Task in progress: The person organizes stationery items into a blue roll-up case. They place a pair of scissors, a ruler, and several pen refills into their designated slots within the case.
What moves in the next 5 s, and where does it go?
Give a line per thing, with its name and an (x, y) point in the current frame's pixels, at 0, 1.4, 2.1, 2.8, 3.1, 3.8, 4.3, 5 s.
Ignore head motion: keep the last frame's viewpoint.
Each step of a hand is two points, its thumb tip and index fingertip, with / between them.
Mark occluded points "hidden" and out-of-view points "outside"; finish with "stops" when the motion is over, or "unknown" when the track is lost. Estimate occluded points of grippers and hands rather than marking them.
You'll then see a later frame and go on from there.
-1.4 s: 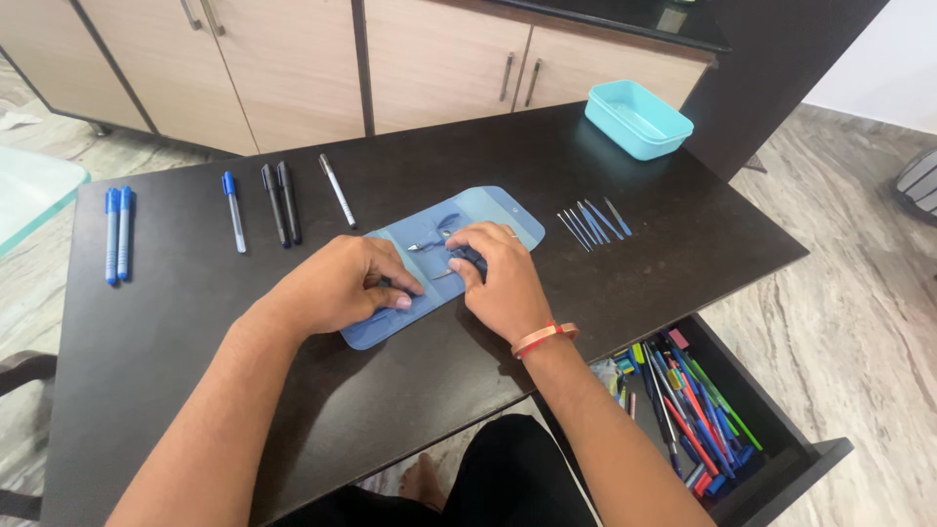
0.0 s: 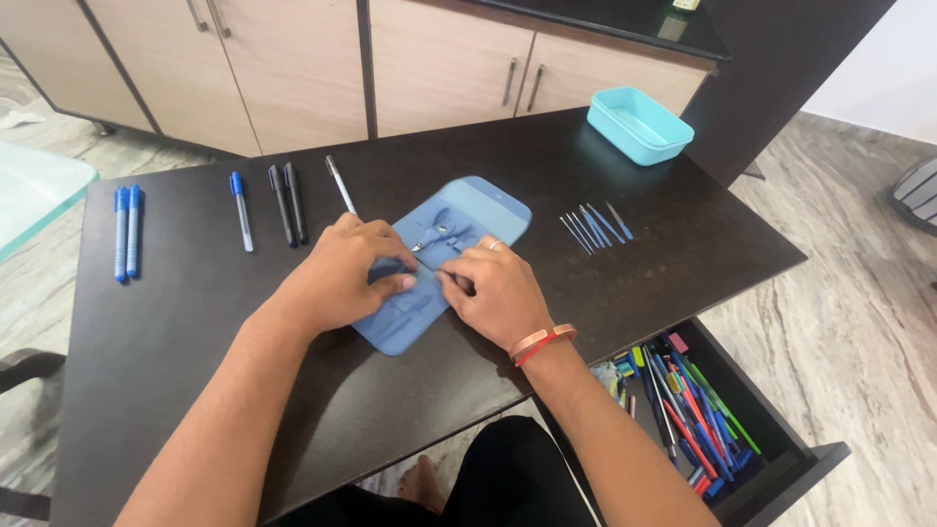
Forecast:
left hand: (409, 287)/(410, 268) (453, 278)/(454, 262) (451, 278)/(439, 261) (418, 278)/(431, 269) (408, 282)/(419, 272) (394, 276)/(417, 262) (403, 247)/(411, 229) (400, 275)/(404, 254)
right hand: (442, 280)/(444, 278) (468, 234)/(474, 232) (457, 243)/(459, 240) (528, 209)/(521, 206) (526, 210)/(519, 207) (447, 278)/(437, 254) (442, 282)/(444, 259) (489, 231)/(491, 231)

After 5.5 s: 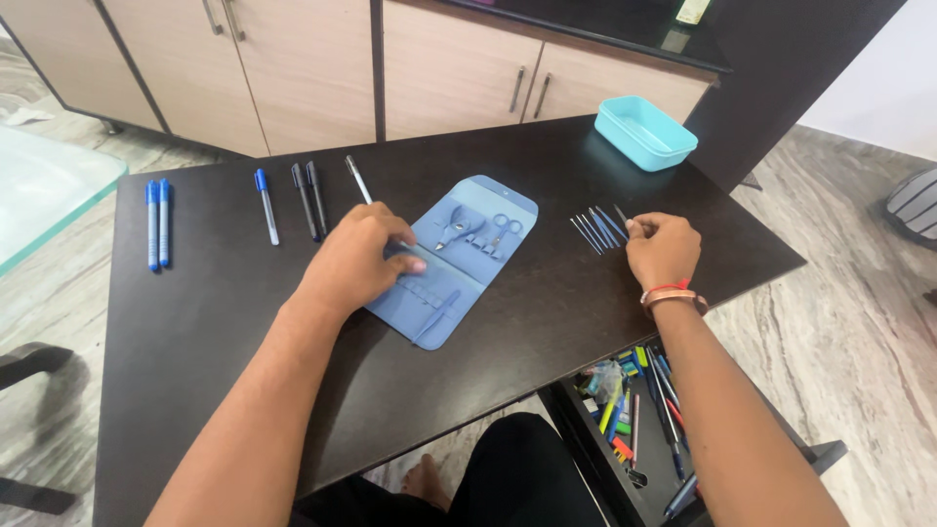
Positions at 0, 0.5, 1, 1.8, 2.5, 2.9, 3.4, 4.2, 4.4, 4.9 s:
blue-handled metal nail file: (624, 221) (633, 218) (634, 217) (641, 215) (419, 199) (418, 204) (420, 210) (417, 242) stops
left hand: (421, 269)/(411, 241) (419, 275)/(401, 232) (416, 279)/(403, 237) (418, 256)/(404, 231) (370, 188)/(383, 202) (385, 205)/(387, 204) (385, 215)/(382, 203) (365, 283)/(370, 245) (363, 286)/(365, 250) (364, 285)/(365, 259)
right hand: (631, 222)/(635, 223) (634, 222)/(639, 227) (637, 227)/(645, 229) (651, 218)/(653, 219) (438, 186)/(430, 183) (438, 200)/(434, 198) (433, 208)/(432, 199) (429, 218)/(427, 215) (427, 226)/(427, 223) (424, 236)/(422, 232)

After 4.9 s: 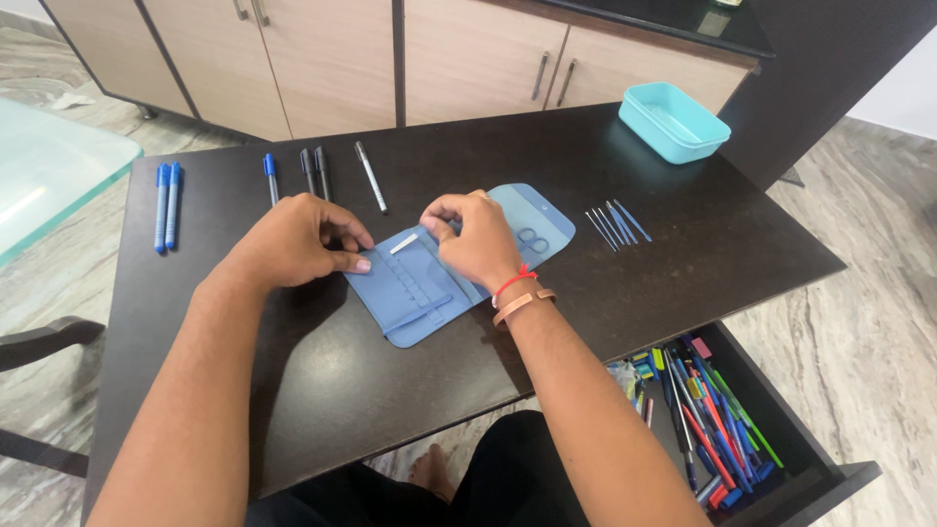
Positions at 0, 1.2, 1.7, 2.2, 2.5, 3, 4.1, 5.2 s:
blue-handled metal nail file: (414, 237) (387, 256) (379, 258) (378, 259) (377, 259) (378, 257) hidden hidden
blue cuticle pusher with silver tip: (634, 221) (634, 221) (634, 221) (634, 221) (634, 221) (634, 221) hidden (601, 175)
left hand: (365, 273)/(367, 246) (367, 261)/(368, 247) (364, 258)/(367, 243) (365, 260)/(371, 245) (367, 257)/(371, 244) (373, 259)/(371, 245) (445, 257)/(446, 238) (438, 296)/(420, 243)
right hand: (428, 223)/(426, 220) (401, 250)/(400, 241) (401, 249)/(398, 238) (405, 243)/(402, 230) (405, 243)/(402, 230) (404, 244)/(401, 233) (602, 175)/(608, 189) (587, 195)/(599, 193)

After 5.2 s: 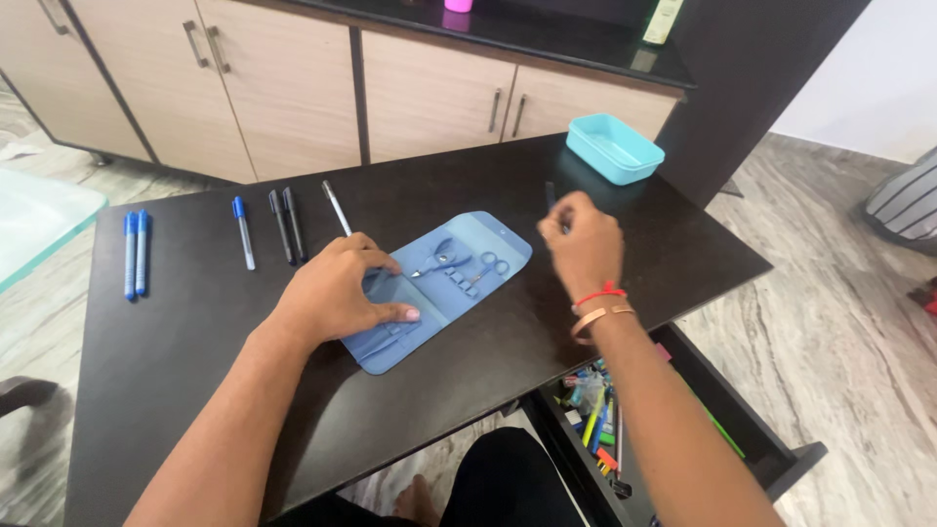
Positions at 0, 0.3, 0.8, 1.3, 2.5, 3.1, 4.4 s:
blue cuticle pusher with silver tip: (553, 202) (415, 211) (397, 223) (398, 236) (375, 258) (376, 263) (391, 271)
left hand: (413, 323)/(392, 274) (410, 323)/(397, 272) (365, 252)/(351, 214) (376, 247)/(377, 244) (337, 322)/(340, 309) (359, 357)/(348, 347) (320, 288)/(321, 281)
right hand: (545, 219)/(556, 217) (421, 212)/(423, 206) (410, 224)/(410, 219) (404, 229)/(406, 220) (400, 254)/(398, 246) (397, 258)/(395, 251) (416, 256)/(409, 252)

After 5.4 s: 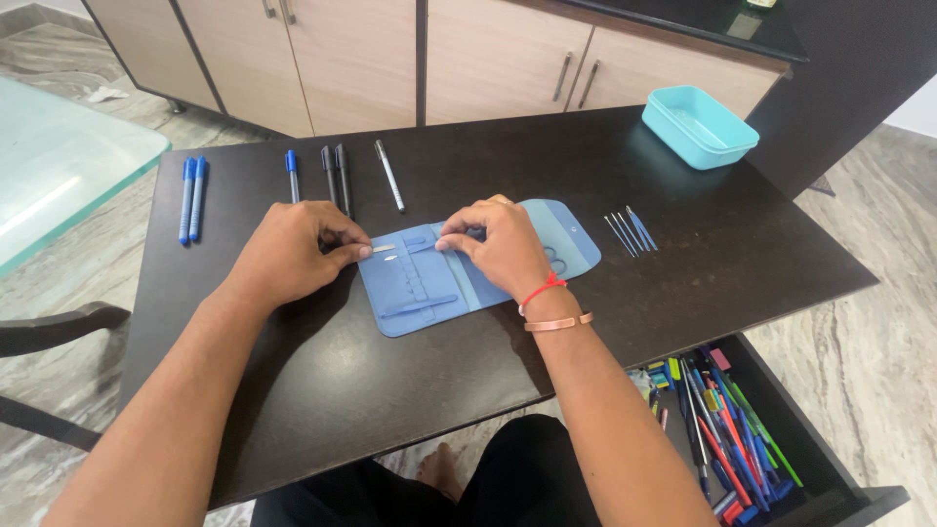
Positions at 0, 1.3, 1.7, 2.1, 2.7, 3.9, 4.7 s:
blue cuticle pusher with silver tip: (417, 250) (400, 253) stops
left hand: (365, 252)/(366, 242) (366, 253)/(365, 243) (369, 254)/(364, 247) (369, 254)/(364, 246) (362, 245)/(361, 237) (370, 258)/(364, 246) (436, 199)/(431, 191)
right hand: (437, 245)/(445, 234) (434, 248)/(432, 236) (435, 242)/(432, 230) (434, 248)/(432, 236) (437, 237)/(426, 229) (437, 247)/(426, 239) (459, 200)/(453, 199)

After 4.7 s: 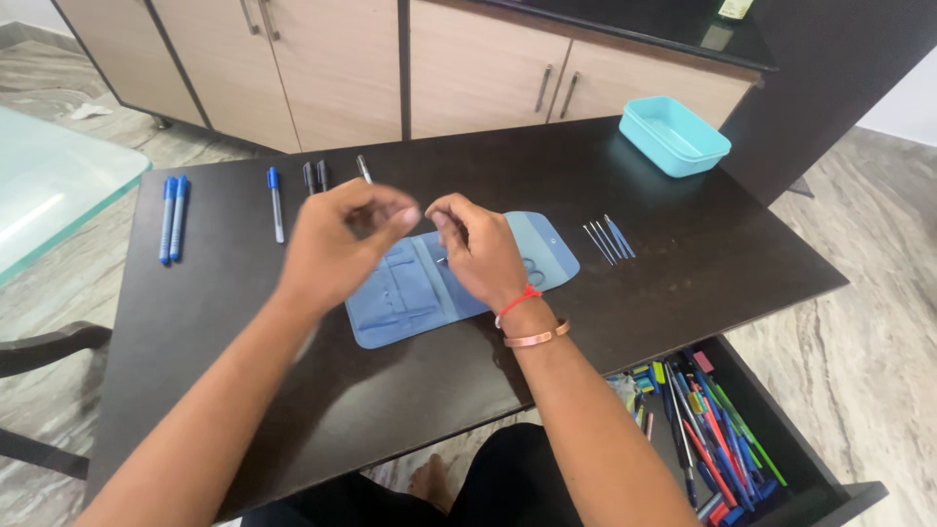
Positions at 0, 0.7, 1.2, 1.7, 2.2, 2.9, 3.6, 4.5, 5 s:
flat blue manicure tool: (618, 237) (618, 237) (618, 237) (624, 231) (623, 198) (491, 197) (442, 196) (403, 228) (405, 249)
left hand: (413, 217)/(408, 209) (487, 171)/(504, 191) (501, 180)/(512, 190) (507, 185)/(516, 201) (502, 180)/(513, 198) (460, 158)/(467, 159) (349, 233)/(350, 216) (372, 243)/(372, 247) (359, 253)/(357, 251)
right hand: (437, 216)/(432, 214) (484, 187)/(498, 178) (619, 205)/(625, 210) (622, 227)/(627, 232) (620, 200)/(627, 201) (486, 187)/(484, 190) (452, 193)/(450, 191) (424, 217)/(426, 212) (431, 225)/(431, 226)

